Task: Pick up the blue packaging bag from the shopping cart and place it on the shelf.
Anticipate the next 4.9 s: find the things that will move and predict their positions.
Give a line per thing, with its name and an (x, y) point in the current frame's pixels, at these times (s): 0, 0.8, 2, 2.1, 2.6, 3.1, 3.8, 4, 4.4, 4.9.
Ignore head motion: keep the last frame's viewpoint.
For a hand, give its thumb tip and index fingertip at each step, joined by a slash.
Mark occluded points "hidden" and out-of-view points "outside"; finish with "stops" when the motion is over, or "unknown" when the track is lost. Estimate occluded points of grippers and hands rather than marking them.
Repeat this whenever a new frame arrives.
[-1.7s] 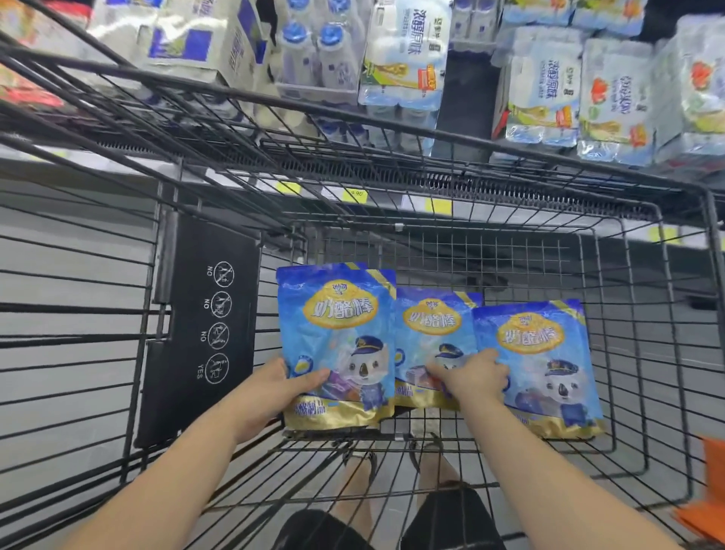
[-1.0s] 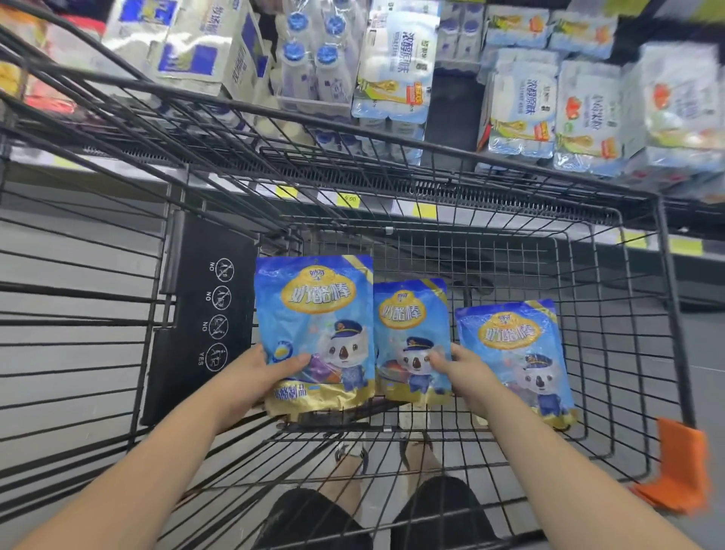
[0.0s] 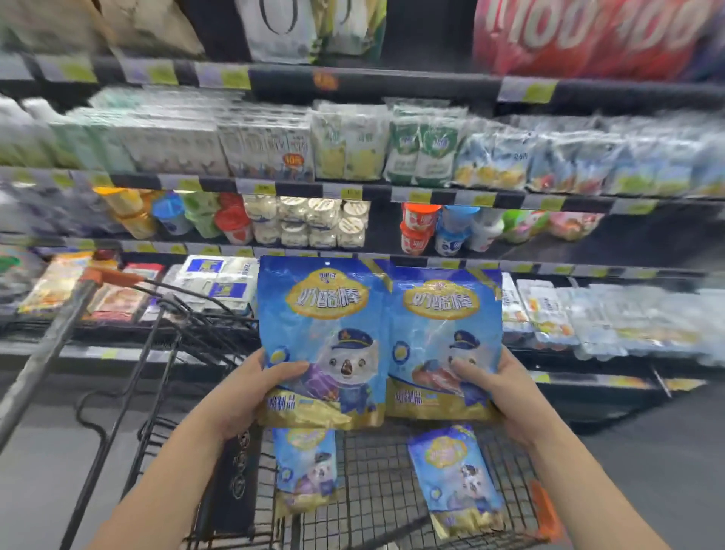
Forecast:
blue koala cheese stick bag: (323, 341) (610, 383) outside (713, 265) (656, 235) (593, 252) (594, 257) (599, 253) (589, 234) (599, 237)
blue koala cheese stick bag: (443, 342) outside outside outside outside (674, 253) (645, 259) (652, 253) (654, 240) (654, 230)
left hand: (312, 382)/(315, 356) (628, 433)/(567, 379) outside/(692, 287) outside/(681, 277) (677, 249)/(636, 247) (606, 270)/(582, 258) (597, 276)/(582, 257) (599, 274)/(586, 255) (587, 247)/(582, 234) (601, 257)/(586, 240)
right hand: (450, 365)/(453, 346) outside outside outside outside (688, 270)/(675, 254) (649, 275)/(653, 264) (655, 269)/(658, 256) (661, 252)/(661, 240) (651, 248)/(653, 234)

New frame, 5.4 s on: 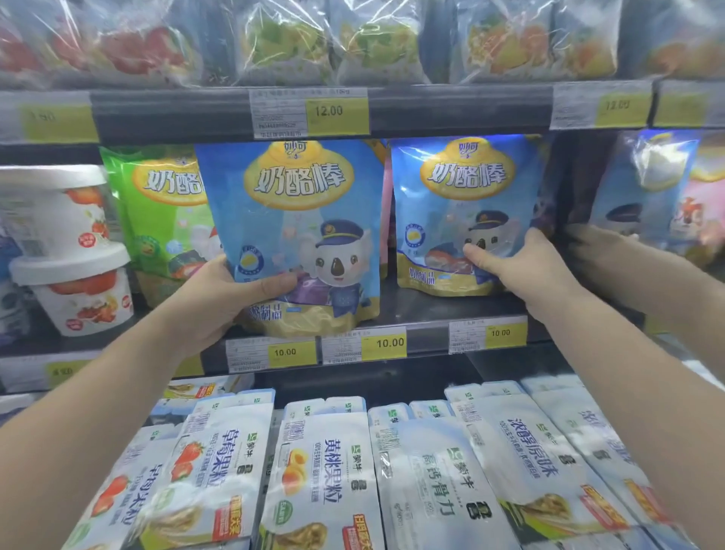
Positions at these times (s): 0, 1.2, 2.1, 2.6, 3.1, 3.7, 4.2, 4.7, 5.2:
blue koala cheese stick bag: (297, 236) (313, 234) (426, 233) (498, 225) (484, 209) (460, 203) (454, 202) (458, 202) (460, 207)
blue koala cheese stick bag: (467, 215) (437, 193) hidden hidden hidden hidden hidden hidden hidden
left hand: (295, 286)/(297, 254) (303, 296)/(309, 258) (415, 281)/(411, 264) (452, 287)/(416, 203) (456, 263)/(439, 194) (440, 259)/(419, 193) (429, 263)/(411, 196) (430, 264)/(414, 195) (447, 279)/(429, 227)
right hand: (463, 249)/(489, 246) (430, 218)/(475, 222) (526, 195)/(509, 210) (491, 266)/(578, 198) (469, 275)/(526, 198) (451, 260)/(499, 191) (453, 265)/(492, 192) (457, 263)/(496, 193) (464, 279)/(498, 215)

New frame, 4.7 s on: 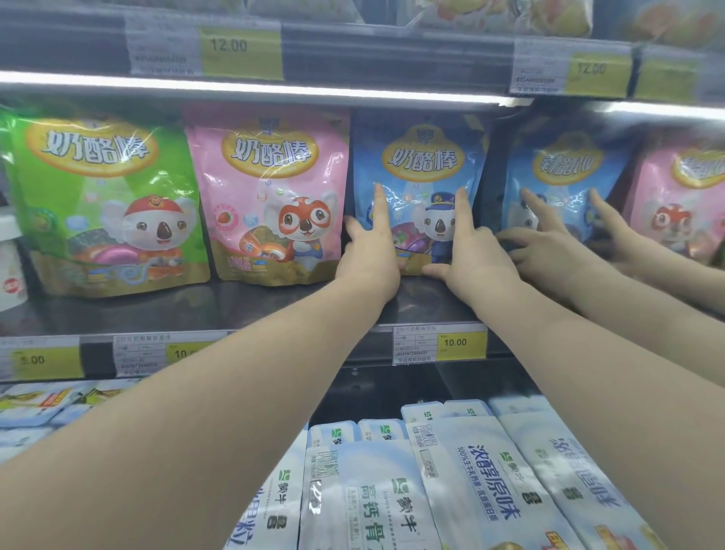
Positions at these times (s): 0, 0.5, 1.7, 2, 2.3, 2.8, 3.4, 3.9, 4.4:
left hand: (391, 264)/(375, 186) (401, 277)/(384, 218) unknown
right hand: (421, 264)/(466, 188) (423, 280)/(464, 209) unknown

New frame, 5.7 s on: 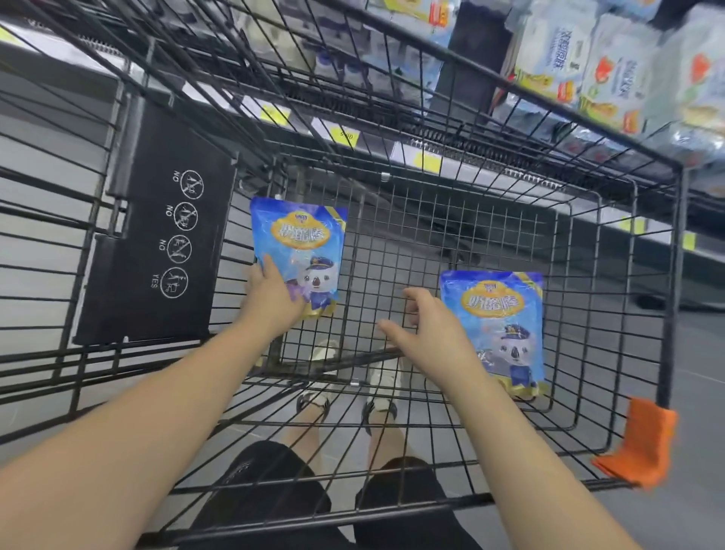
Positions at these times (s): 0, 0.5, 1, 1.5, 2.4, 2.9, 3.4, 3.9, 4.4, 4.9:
blue koala cheese stick bag: (299, 256) (303, 262) (307, 263) (366, 266) (370, 299) (348, 293) (350, 226) (692, 246) hidden hidden
blue koala cheese stick bag: (496, 331) (496, 331) (496, 331) (489, 329) (471, 334) (468, 306) (574, 245) outside hidden hidden
left hand: (304, 294)/(263, 255) (307, 293)/(266, 259) (323, 280)/(309, 270) (365, 287)/(357, 272) (371, 316)/(367, 302) (346, 311)/(338, 300) (350, 272)/(332, 230) (704, 338)/(695, 269) unknown
right hand: (380, 319)/(405, 287) (392, 316)/(421, 283) (414, 313)/(442, 286) (481, 324)/(519, 309) (457, 357)/(523, 338) (471, 332)/(473, 321) (594, 308)/(589, 267) outside unknown

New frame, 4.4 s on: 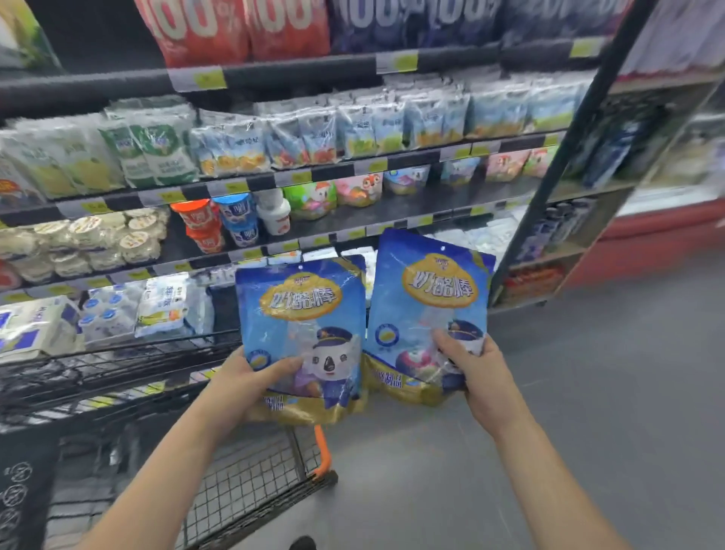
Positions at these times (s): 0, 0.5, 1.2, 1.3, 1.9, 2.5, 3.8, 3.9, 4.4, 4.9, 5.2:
blue koala cheese stick bag: (302, 339) (370, 248) (378, 199) (380, 195) (375, 208) (374, 213) (370, 195) (369, 195) (370, 195) (372, 197) (380, 195)
blue koala cheese stick bag: (428, 316) (476, 244) (451, 192) (449, 188) (428, 200) (419, 201) (417, 181) (417, 176) (414, 163) stops
left hand: (299, 363)/(300, 347) (365, 266)/(361, 257) (376, 213)/(369, 209) (380, 209)/(370, 207) (381, 222)/(371, 223) (368, 219)/(371, 213) (369, 212)/(367, 202) (368, 212)/(367, 201) (370, 213)/(367, 200) (376, 216)/(367, 200) (382, 211)/(377, 202)
right hand: (433, 337)/(436, 326) (487, 260)/(483, 252) (460, 191)/(455, 196) (457, 185)/(451, 193) (436, 200)/(433, 201) (428, 200)/(427, 201) (414, 196)/(417, 189) (414, 191)/(417, 185) (411, 176)/(418, 176) (412, 186)/(419, 177) (414, 185)/(433, 181)

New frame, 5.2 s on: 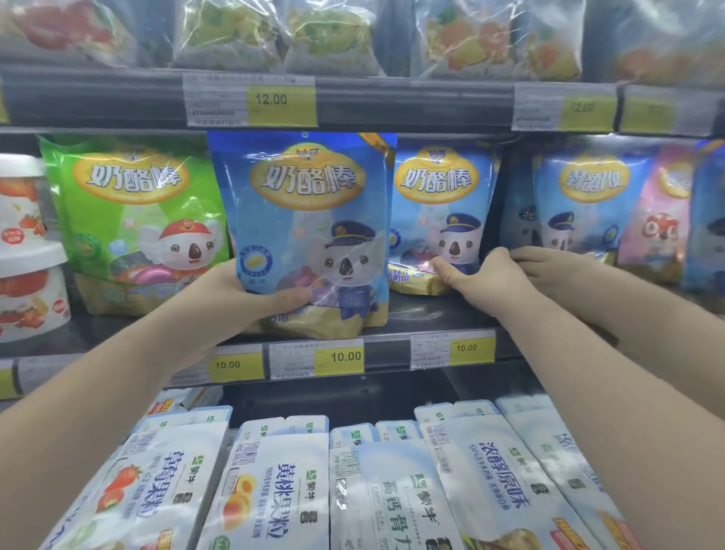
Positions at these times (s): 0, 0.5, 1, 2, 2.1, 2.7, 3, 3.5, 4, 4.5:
blue koala cheese stick bag: (306, 232) (446, 223) (442, 222) stops
left hand: (317, 293)/(312, 272) (444, 282)/(432, 256) (417, 290)/(402, 193) (393, 261)/(394, 191) (392, 266)/(395, 193) (370, 232)/(374, 237) (368, 236)/(367, 242) (376, 274)/(349, 248) (278, 289)/(242, 248) (274, 295)/(244, 238)
right hand: (435, 258)/(485, 262) (447, 274)/(535, 207) (439, 291)/(500, 206) (441, 286)/(510, 209) (442, 286)/(509, 211) (441, 289)/(506, 214) (442, 289)/(512, 214) (448, 297)/(515, 232) (297, 293)/(333, 243) (305, 286)/(356, 231)

